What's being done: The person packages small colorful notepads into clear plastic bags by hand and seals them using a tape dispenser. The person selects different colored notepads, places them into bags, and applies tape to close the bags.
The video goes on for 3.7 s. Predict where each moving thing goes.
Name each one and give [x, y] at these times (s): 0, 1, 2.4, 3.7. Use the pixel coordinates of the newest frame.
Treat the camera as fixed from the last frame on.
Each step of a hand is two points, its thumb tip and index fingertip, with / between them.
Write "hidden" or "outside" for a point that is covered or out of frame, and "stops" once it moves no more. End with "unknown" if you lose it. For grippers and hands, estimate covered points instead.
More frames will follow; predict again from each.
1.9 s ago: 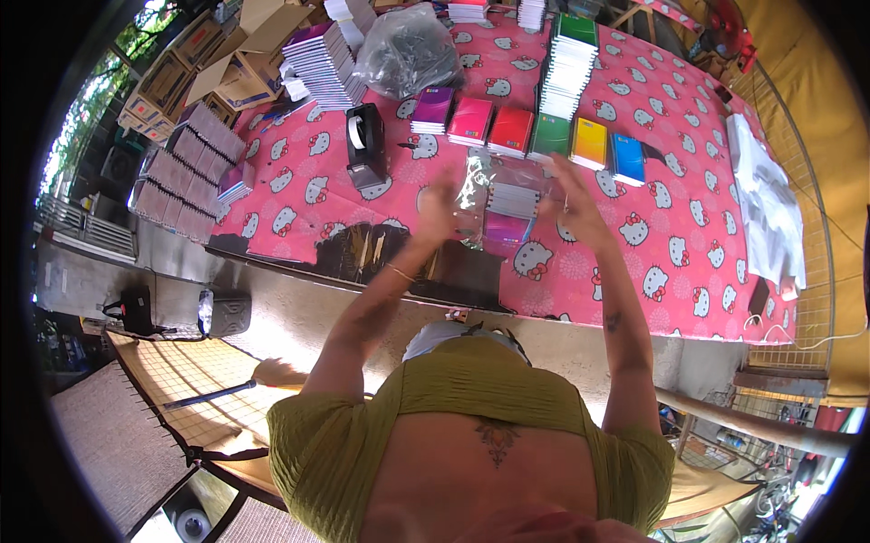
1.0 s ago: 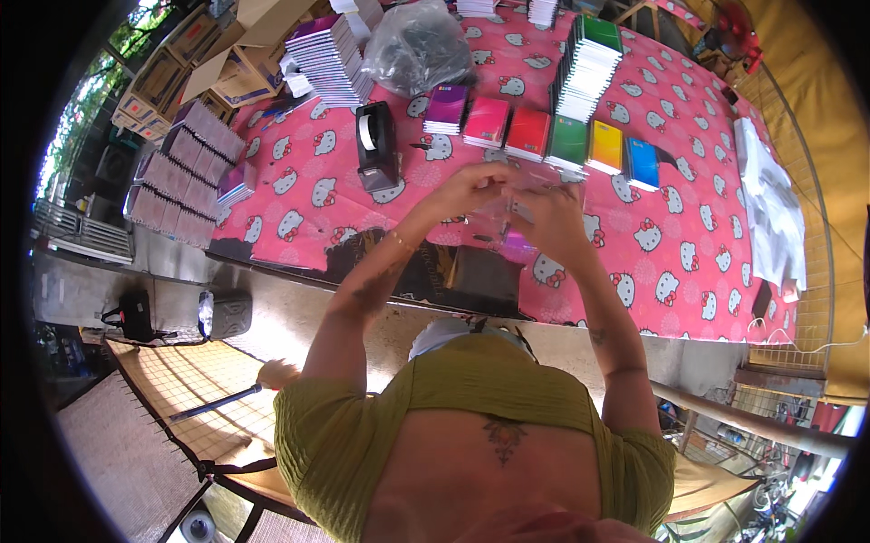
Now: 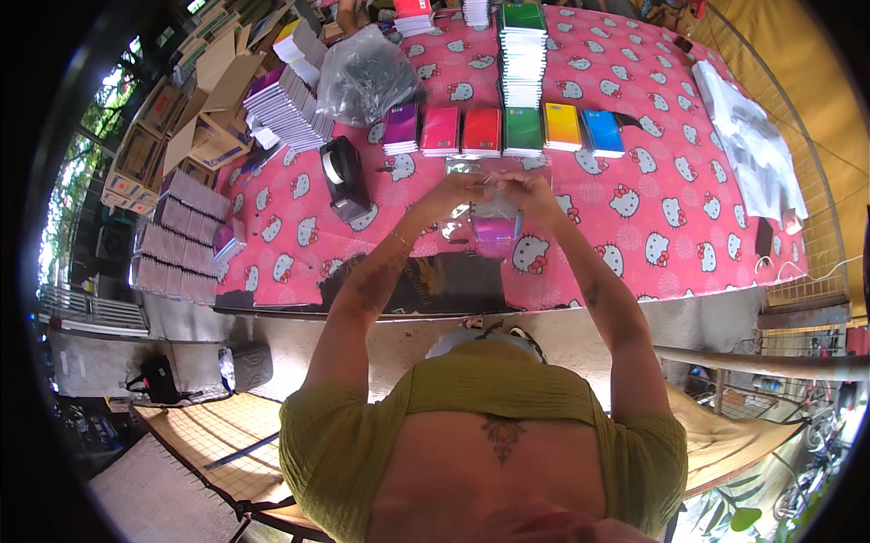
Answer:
left hand: [486, 194]/[492, 183] [495, 191]/[487, 172] [489, 198]/[484, 193] [346, 185]/[336, 189]
right hand: [497, 195]/[494, 175] [501, 209]/[507, 177] [505, 203]/[506, 185] [507, 202]/[509, 188]

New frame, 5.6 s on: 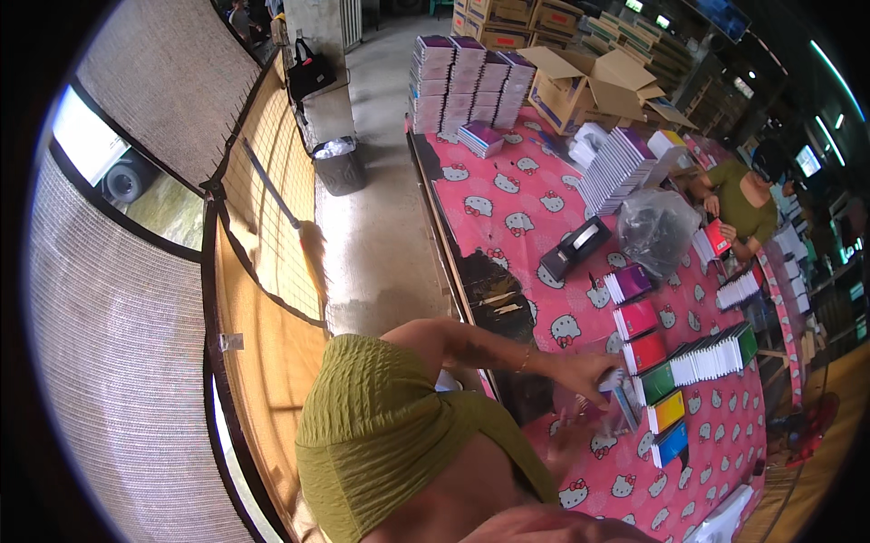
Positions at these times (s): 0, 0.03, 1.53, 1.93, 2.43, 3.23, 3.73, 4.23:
plastic-wrapped notepad bundle: [618, 400] [612, 397] [589, 400] [597, 409] [592, 405] [592, 411] [590, 414] [586, 406]
left hand: [597, 410]/[618, 373] [589, 409]/[609, 372] [588, 371]/[604, 376] [595, 385]/[605, 389] [595, 390]/[602, 396] [591, 405]/[606, 399] [592, 408]/[601, 400] [576, 256]/[572, 242]
right hand: [561, 411]/[573, 402] [568, 413]/[582, 405] [585, 403]/[601, 391] [587, 433]/[615, 432] [561, 431]/[585, 412] [595, 421]/[621, 407] [589, 416]/[611, 410] [596, 415]/[611, 410]

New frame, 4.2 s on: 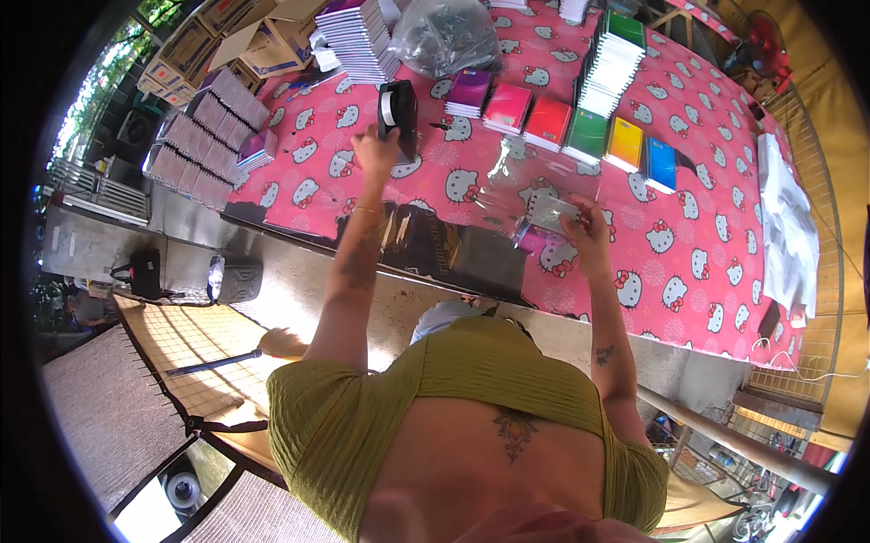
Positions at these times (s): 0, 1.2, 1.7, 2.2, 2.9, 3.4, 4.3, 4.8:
plastic-wrapped notepad bundle: [548, 221] [548, 221] [555, 232] [549, 219] [409, 161] [241, 147] [264, 134] [264, 134]
blue notepad: [661, 163] [661, 163] [661, 163] [661, 163] [661, 163] [661, 163] [661, 163] [638, 220]
left hand: [404, 129]/[389, 124] [362, 171]/[359, 172] [557, 211]/[553, 207] [546, 199]/[537, 201] [417, 175]/[401, 156] [260, 152]/[256, 162] [608, 195]/[616, 174] [628, 145]/[631, 136]
right hand: [564, 219]/[572, 201] [563, 220]/[574, 200] [561, 217]/[574, 195] [554, 225]/[564, 195] [553, 257]/[562, 234] [558, 260]/[565, 235] [612, 225]/[625, 204] [617, 247]/[617, 234]

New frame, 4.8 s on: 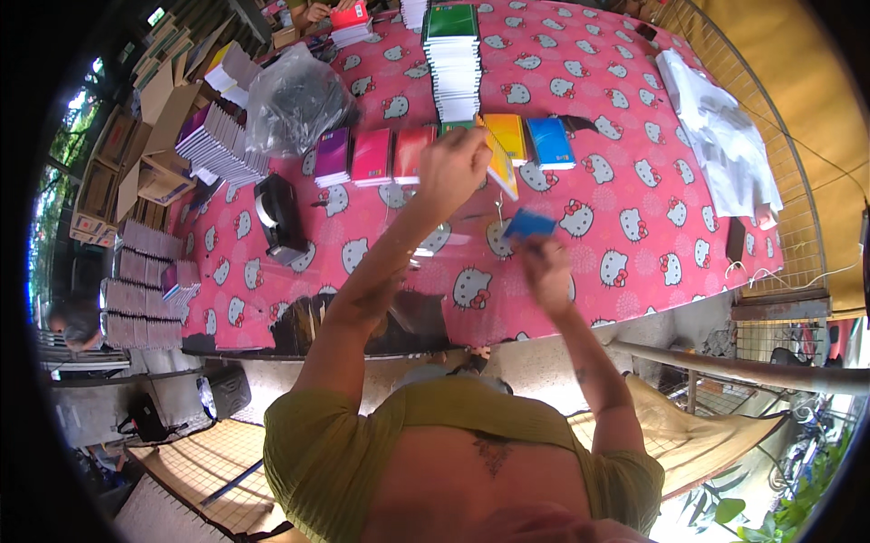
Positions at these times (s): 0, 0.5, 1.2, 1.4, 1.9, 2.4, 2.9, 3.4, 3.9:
blue notepad: [529, 227] [503, 260] [503, 260] [503, 260] [503, 260] [503, 260] [503, 260] [503, 260] hidden
yellow notepad: [498, 160] [460, 307] stops
green notepad: [455, 130] [455, 130] [507, 261] [506, 265] [512, 261] [557, 258] [512, 277] stops
red notepad: [411, 152] [416, 146] [478, 261] [478, 257] [475, 257] [487, 280] [492, 271] [452, 269] [452, 269]
pink notepad: [371, 155] [371, 155] [371, 155] [371, 155] [371, 155] [371, 155] [371, 155] [384, 159] [449, 179]
left hand: [491, 149]/[490, 138] [430, 180]/[427, 160] [464, 280]/[476, 262] [428, 205]/[423, 182] [469, 267]/[455, 243] [476, 274]/[465, 261] [484, 255]/[477, 234] [385, 179]/[389, 164] [435, 219]/[440, 189]
right hand: [528, 252]/[523, 240] [485, 176]/[477, 154] [526, 287]/[521, 278] [532, 255]/[532, 244] [523, 254]/[540, 233] [575, 256]/[583, 242] [538, 255]/[556, 240] [416, 218]/[425, 189] [476, 207]/[489, 189]

